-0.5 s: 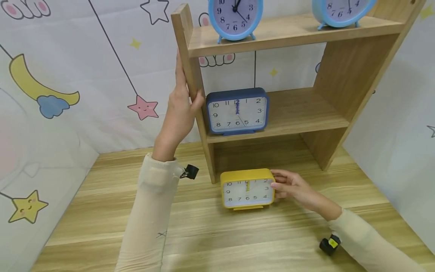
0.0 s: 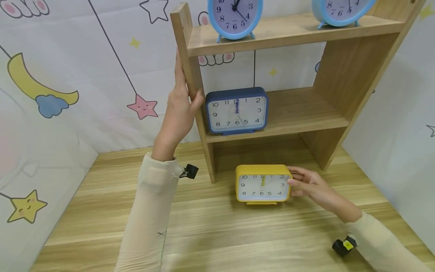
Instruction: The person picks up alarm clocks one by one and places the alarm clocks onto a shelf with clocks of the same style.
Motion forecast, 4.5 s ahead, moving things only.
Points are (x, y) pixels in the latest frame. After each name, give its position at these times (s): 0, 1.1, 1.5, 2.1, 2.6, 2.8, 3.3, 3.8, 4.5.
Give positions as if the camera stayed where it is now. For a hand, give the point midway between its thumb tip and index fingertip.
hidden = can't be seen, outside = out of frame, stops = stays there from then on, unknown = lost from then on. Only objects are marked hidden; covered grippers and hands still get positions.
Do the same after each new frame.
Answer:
yellow rectangular alarm clock: (263, 185) (292, 177) (298, 173) (306, 159) (318, 142) (321, 136) (322, 125) (317, 118) (314, 110)
right hand: (282, 175) (312, 168) (318, 164) (326, 151) (339, 134) (342, 129) (343, 119) (338, 112) (334, 103)

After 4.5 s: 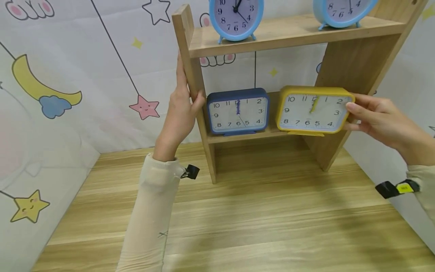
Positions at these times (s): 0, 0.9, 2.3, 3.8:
yellow rectangular alarm clock: (315, 111) (307, 108) (307, 104) (306, 104)
right hand: (335, 104) (327, 97) (325, 87) (336, 95)

